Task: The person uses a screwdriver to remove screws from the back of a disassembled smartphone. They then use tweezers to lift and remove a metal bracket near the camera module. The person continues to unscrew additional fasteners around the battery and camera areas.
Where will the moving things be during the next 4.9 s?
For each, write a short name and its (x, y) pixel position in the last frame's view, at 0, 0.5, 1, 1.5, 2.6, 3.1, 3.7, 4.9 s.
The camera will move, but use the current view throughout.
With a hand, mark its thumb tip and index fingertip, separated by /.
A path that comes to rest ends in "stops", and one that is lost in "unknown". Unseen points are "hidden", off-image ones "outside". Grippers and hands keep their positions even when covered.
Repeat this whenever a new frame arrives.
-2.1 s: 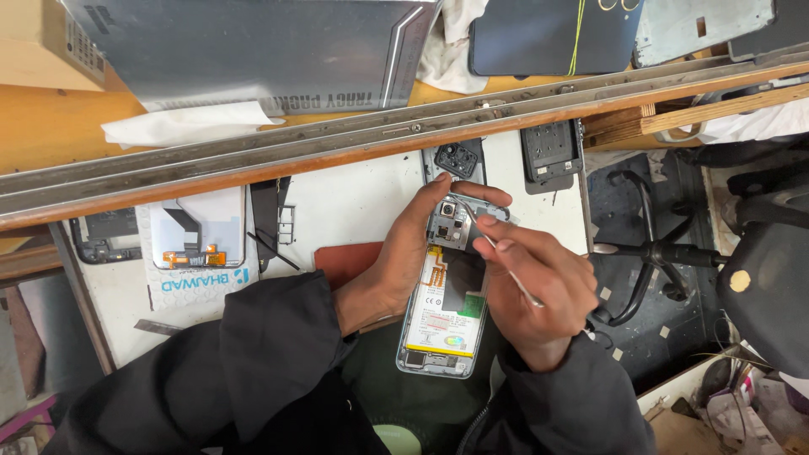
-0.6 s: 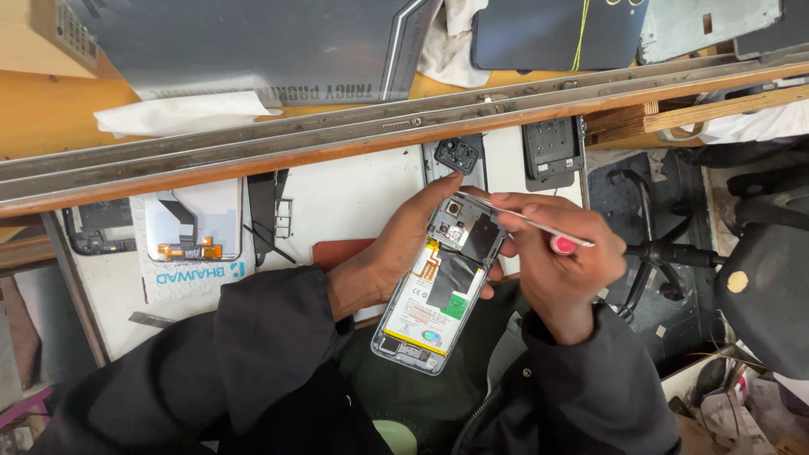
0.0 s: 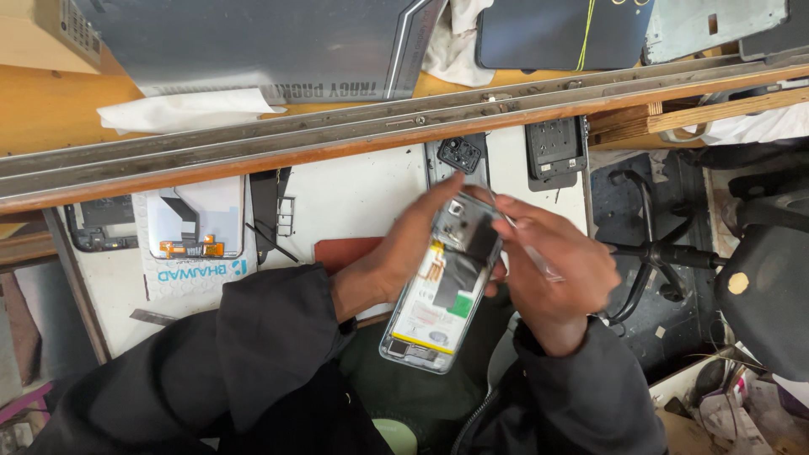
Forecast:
opened smartphone with exposed battery: (442, 282) (448, 289) (448, 281) (443, 291) (444, 297) (449, 309) (453, 308) (447, 282)
silver screwdriver with red cap: (586, 227) (603, 214) (559, 213) (506, 223) (509, 226) (508, 227) (549, 249) (647, 242)
metal tweezers: (527, 246) (615, 153) (508, 169) (501, 164) stops
left hand: (458, 173)/(498, 208) (460, 179)/(515, 220) (442, 164)/(507, 201) (447, 166)/(505, 227) (451, 176)/(505, 233) (461, 185)/(517, 243) (463, 177)/(526, 243) (434, 142)/(516, 213)
right hand: (499, 216)/(522, 216) (578, 178)/(587, 174) (515, 182)/(522, 170) (471, 210)/(473, 199) (479, 223)/(483, 210) (489, 229)/(502, 225) (533, 251)/(547, 253) (608, 209)/(611, 205)

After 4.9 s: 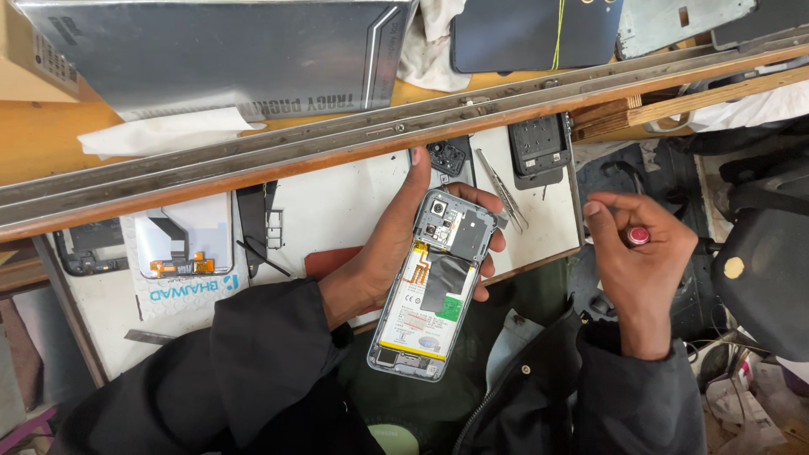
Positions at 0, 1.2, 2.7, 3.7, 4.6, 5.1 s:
opened smartphone with exposed battery: (432, 286) (435, 284) (429, 271) (441, 270) (494, 279) (460, 258)
silver screwdriver with red cap: (631, 235) (543, 221) (579, 214) hidden (574, 202) (585, 206)
left hand: (411, 150)/(497, 215) (421, 164)/(489, 209) (400, 151)/(468, 175) (408, 168)/(477, 173) (457, 198)/(524, 229) (424, 164)/(510, 203)
right hand: (591, 205)/(593, 200) (584, 217)/(585, 215) (639, 191)/(620, 197) (454, 324)/(444, 307) (526, 214)/(532, 188) (626, 153)/(624, 154)

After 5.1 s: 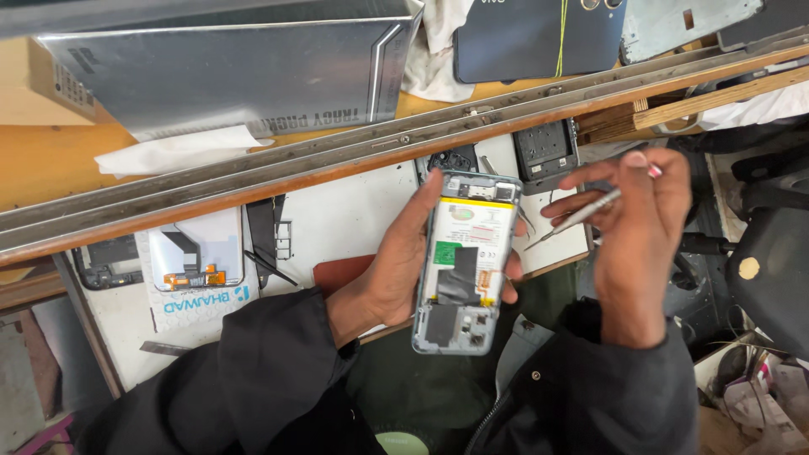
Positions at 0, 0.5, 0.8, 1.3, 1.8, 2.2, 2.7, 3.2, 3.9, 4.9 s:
opened smartphone with exposed battery: (466, 263) (458, 257) (459, 262) (457, 264) (452, 263) (452, 266) (485, 319) (511, 345) (448, 281) (426, 268)
silver screwdriver with red cap: (592, 209) (621, 227) (592, 223) (588, 225) (568, 218) (552, 209) (650, 294) (677, 318) (586, 218) (526, 186)
left hand: (429, 170)/(515, 207) (413, 168)/(506, 213) (415, 176)/(513, 199) (414, 178)/(512, 200) (408, 178)/(496, 195) (411, 180)/(488, 201) (429, 207)/(546, 260) (440, 225)/(580, 287) (403, 176)/(506, 206) (388, 172)/(467, 206)
right hand: (632, 154)/(629, 156) (635, 208)/(673, 224) (606, 211)/(647, 229) (601, 216)/(643, 234) (551, 205)/(603, 213) (530, 205)/(575, 205) (636, 271)/(657, 273) (649, 279)/(660, 277) (571, 229)/(614, 227) (501, 197)/(542, 170)

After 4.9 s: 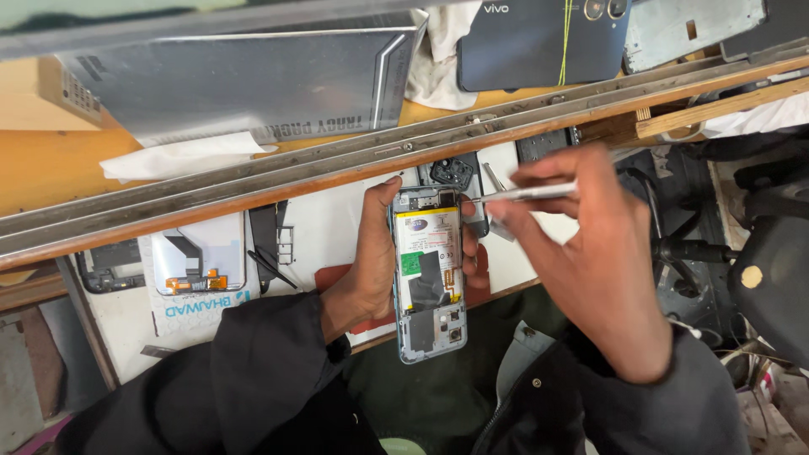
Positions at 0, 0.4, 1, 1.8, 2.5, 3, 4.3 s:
silver screwdriver with red cap: (528, 193) (527, 202) (527, 196) (527, 205) (517, 197) (520, 198) (554, 202)
right hand: (503, 204)/(544, 179) (519, 215)/(544, 194) (515, 216)/(561, 176) (512, 209)/(560, 194) (508, 193)/(540, 186) (517, 207)/(545, 197) (532, 202)/(587, 191)

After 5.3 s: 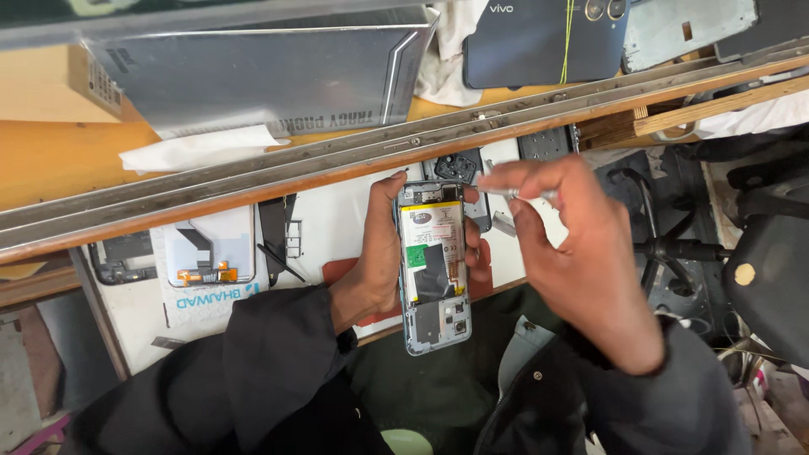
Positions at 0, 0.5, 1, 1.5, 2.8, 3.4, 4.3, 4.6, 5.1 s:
silver screwdriver with red cap: (516, 192) (530, 173) (527, 178) (531, 186) (517, 201) (514, 176) (517, 180) (522, 186) (522, 205)
left hand: (397, 173)/(475, 196) (396, 171)/(475, 201) (397, 170)/(475, 201) (399, 174)/(479, 202) (408, 177)/(487, 209) (405, 176)/(478, 209) stops
right hand: (508, 202)/(530, 185) (509, 170)/(565, 149) (519, 186)/(560, 159) (521, 202)/(566, 165) (494, 192)/(537, 191) (494, 175)/(538, 153) (507, 187)/(537, 161) (504, 189)/(541, 171) (510, 206)/(544, 192)

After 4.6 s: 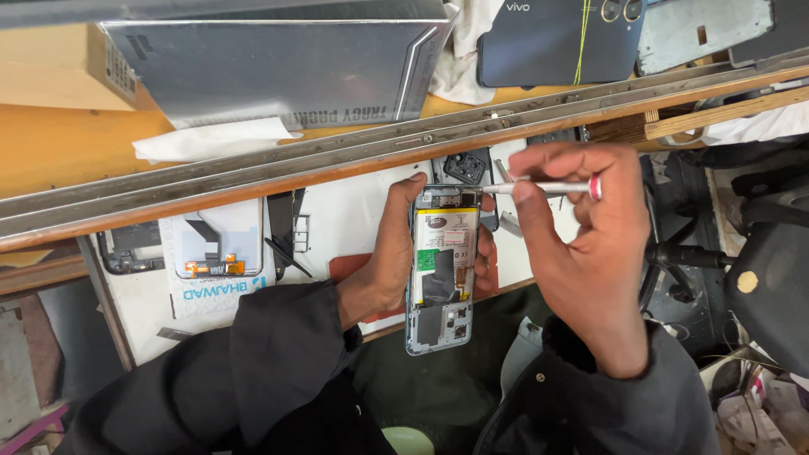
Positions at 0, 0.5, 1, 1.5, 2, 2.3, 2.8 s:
silver screwdriver with red cap: (536, 187) (534, 206) (529, 206) (510, 191) (517, 189) (516, 197) (527, 199)
right hand: (517, 190)/(557, 173) (522, 208)/(558, 194) (511, 201)/(548, 188) (498, 204)/(531, 174) (524, 209)/(538, 166) (525, 212)/(534, 166) (517, 201)/(548, 170)

